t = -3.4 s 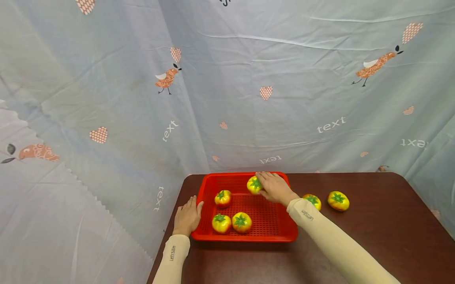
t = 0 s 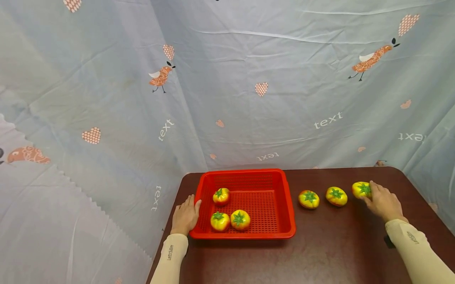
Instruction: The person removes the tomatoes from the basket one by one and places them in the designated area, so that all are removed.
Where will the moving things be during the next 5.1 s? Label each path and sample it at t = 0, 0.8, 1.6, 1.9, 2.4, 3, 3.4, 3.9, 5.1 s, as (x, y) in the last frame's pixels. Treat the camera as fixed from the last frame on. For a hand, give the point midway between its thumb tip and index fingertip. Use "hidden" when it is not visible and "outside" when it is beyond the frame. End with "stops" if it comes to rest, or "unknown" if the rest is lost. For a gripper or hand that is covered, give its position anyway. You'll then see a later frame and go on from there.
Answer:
right hand: (354, 189) (353, 193) (355, 194) (356, 194) (356, 194) (351, 189) (342, 179) (328, 173) (282, 170)

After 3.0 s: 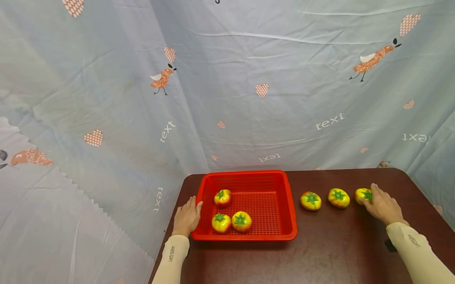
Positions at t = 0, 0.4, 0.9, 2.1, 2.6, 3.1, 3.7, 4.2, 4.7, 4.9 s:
right hand: (354, 191) (344, 181) (330, 174) (283, 172) (263, 174) (247, 183) (234, 196) (229, 208) (225, 222) (225, 225)

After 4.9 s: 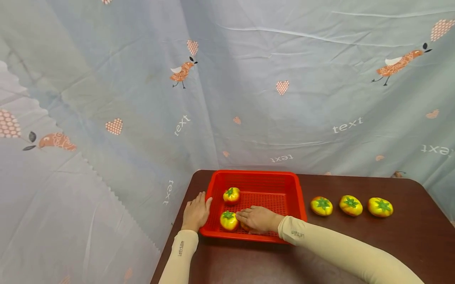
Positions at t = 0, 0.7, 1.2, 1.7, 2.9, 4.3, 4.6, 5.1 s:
yellow-red tomato: (246, 224) (249, 222) (249, 220) (252, 210) (299, 187) (323, 234) stops
right hand: (233, 222) (237, 221) (237, 218) (240, 210) (286, 188) (311, 234) stops

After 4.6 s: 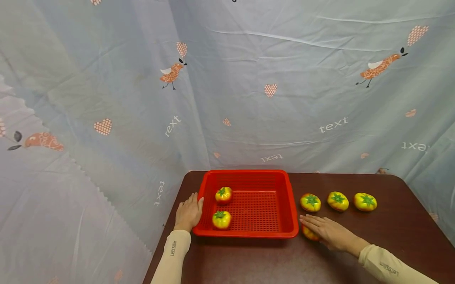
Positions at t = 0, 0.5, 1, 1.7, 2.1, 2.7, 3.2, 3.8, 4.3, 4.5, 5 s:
right hand: (300, 230) (299, 229) (298, 232) (290, 210) (273, 192) (237, 191) (222, 201) (213, 212) (213, 217) (214, 219) (211, 221)

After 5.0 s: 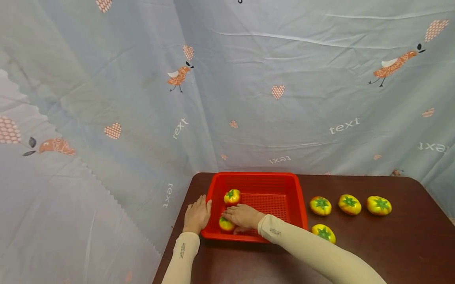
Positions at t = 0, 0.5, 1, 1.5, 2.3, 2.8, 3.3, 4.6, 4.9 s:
yellow-red tomato: (227, 222) (227, 222) (229, 216) (233, 212) (251, 198) (268, 192) (291, 188) (360, 209) (363, 220)
right hand: (218, 222) (217, 221) (220, 215) (224, 211) (241, 197) (257, 192) (279, 187) (343, 207) (346, 219)

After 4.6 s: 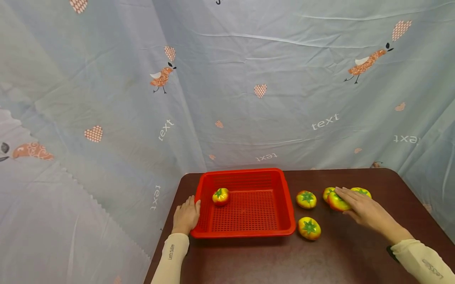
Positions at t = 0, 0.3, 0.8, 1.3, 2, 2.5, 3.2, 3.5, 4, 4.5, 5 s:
yellow-red tomato: (339, 200) (342, 210) (345, 222) stops
right hand: (326, 200) (329, 211) (333, 222) (333, 225) (332, 224) (330, 220) (315, 200) (303, 190) (274, 180) (251, 179) (234, 182)

